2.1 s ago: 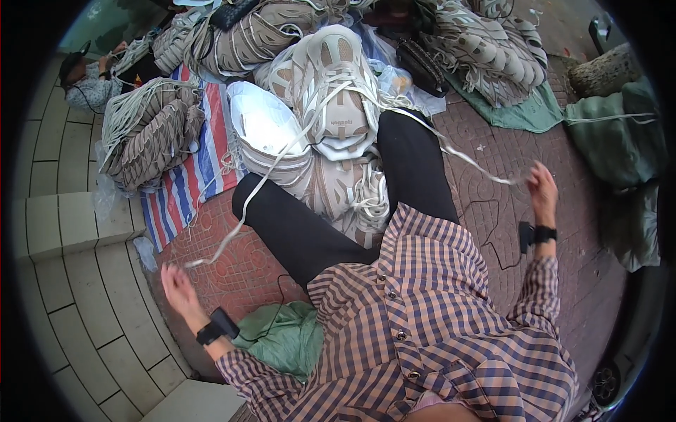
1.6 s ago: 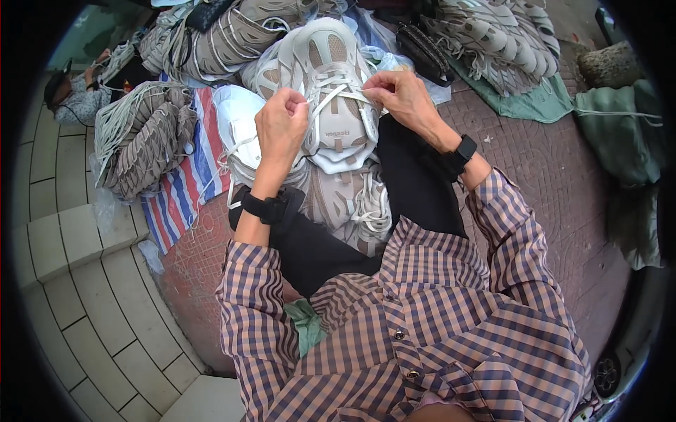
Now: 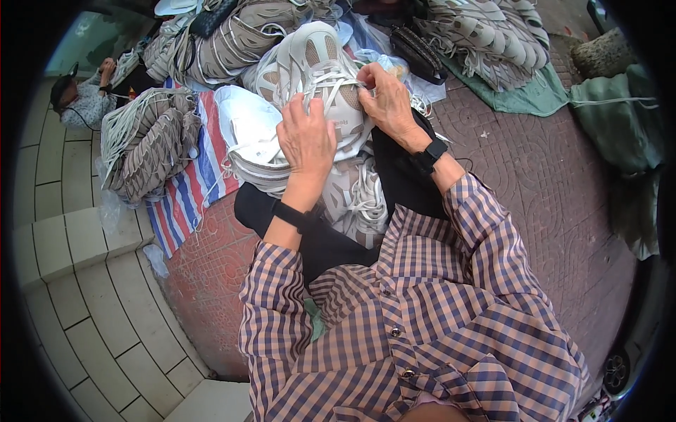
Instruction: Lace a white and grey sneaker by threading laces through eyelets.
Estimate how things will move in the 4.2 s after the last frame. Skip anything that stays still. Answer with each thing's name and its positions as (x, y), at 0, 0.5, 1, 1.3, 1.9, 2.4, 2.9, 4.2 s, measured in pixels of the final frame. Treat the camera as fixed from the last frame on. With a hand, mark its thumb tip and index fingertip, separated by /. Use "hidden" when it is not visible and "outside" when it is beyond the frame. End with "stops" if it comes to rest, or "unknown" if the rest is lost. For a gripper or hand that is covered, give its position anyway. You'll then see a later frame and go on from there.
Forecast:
white shoelace: (334, 82) (328, 76) (327, 71) (336, 85) (335, 99) (335, 103) (332, 95) (335, 91)
left hand: (327, 116)/(315, 97) (331, 106)/(329, 106) (326, 96)/(319, 93) (316, 101)/(315, 96) (341, 147)/(340, 145) (315, 157)/(314, 143) (329, 136)/(334, 132) (298, 284)/(299, 285)
right hand: (364, 88)/(363, 78) (357, 99)/(352, 89) (347, 91)/(345, 86) (360, 152)/(358, 147) (337, 148)/(330, 134) (355, 154)/(348, 149) (363, 178)/(348, 173) (505, 236)/(505, 230)

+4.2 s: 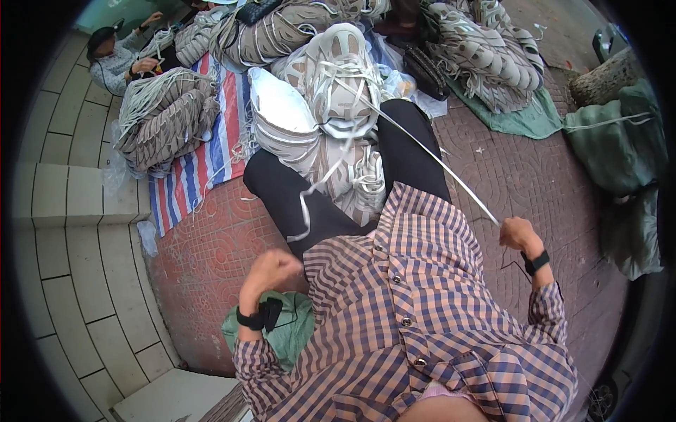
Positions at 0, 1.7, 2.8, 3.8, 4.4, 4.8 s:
white and grey sneaker upper: (344, 80) (348, 83) (352, 93) (348, 90) stops
left hand: (296, 261)/(295, 264) (337, 125)/(335, 120) (174, 178)/(176, 175) (320, 94)/(318, 97) (334, 98)/(331, 93) (336, 107)/(335, 99)
right hand: (500, 237)/(500, 232) (374, 74)/(375, 71) (527, 142)/(526, 140) (378, 91)/(378, 97) (372, 94)/(377, 84) (382, 106)/(381, 95)

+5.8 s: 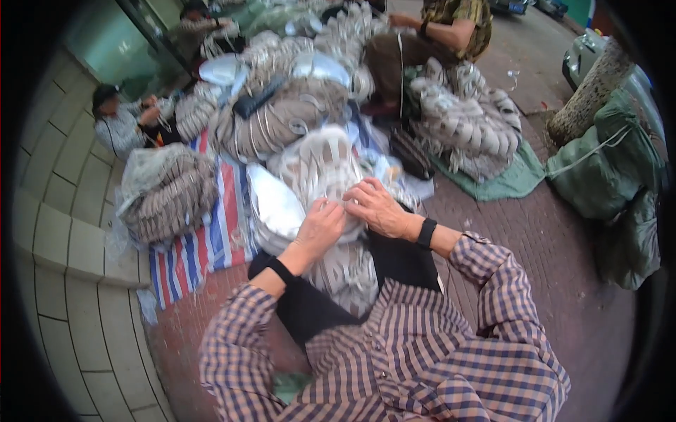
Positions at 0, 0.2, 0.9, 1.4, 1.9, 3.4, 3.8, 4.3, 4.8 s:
white shoelace: (339, 192) (337, 183) (319, 174) (315, 178) (317, 179) (325, 183) (326, 179) (329, 177) (323, 179)
left hand: (339, 226)/(338, 220) (349, 271)/(349, 268) (276, 150)/(270, 144) (256, 162)/(255, 152) (267, 166)/(269, 161) (320, 223)/(321, 219) (324, 224)/(325, 219) (334, 225)/(335, 221) (326, 208)/(325, 208)
right hand: (360, 215)/(353, 211) (363, 203)/(357, 199) (358, 187)/(358, 187) (354, 187)/(352, 188) (349, 189)/(342, 184) (341, 201)/(338, 194) (347, 187)/(346, 179) (344, 192)/(342, 186) (326, 156)/(330, 156)

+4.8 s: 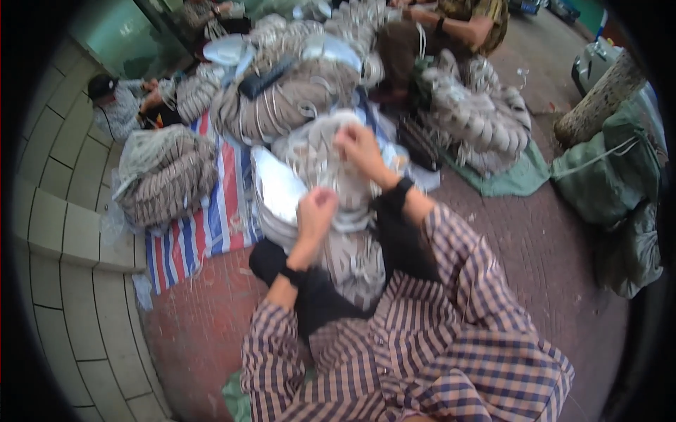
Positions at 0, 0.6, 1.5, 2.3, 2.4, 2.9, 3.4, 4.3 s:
white shoelace: (331, 167) (346, 154) (349, 165) (351, 166) (356, 168) (348, 173) (363, 169) (363, 176)
left hand: (332, 197)/(332, 197) (332, 177)/(335, 175) (334, 180)/(331, 168) (338, 177)/(337, 165) (343, 176)/(340, 170) (341, 218)/(342, 218) (340, 175)/(347, 169) (343, 184)/(333, 178)
right hand: (335, 143)/(338, 144) (348, 143)/(351, 148) (362, 186)/(361, 183) (367, 173)/(372, 173) (371, 169)/(375, 172) (400, 189)/(401, 184) (373, 193)/(375, 190) (508, 271)/(509, 268)

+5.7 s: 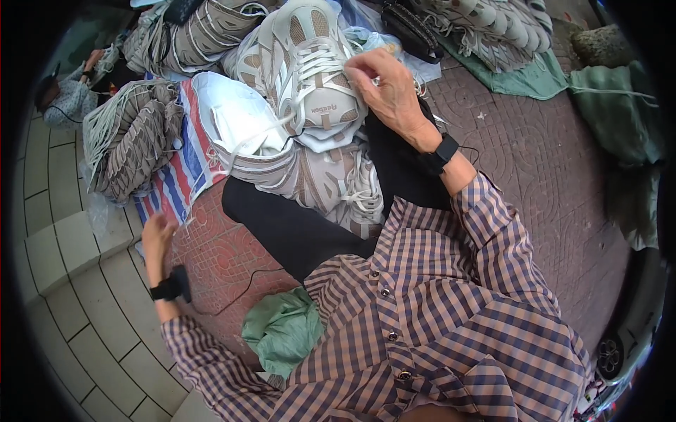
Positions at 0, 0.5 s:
left hand: (168, 223)/(163, 219) (305, 102)/(304, 88)
right hand: (352, 71)/(355, 66) (341, 82)/(341, 79)

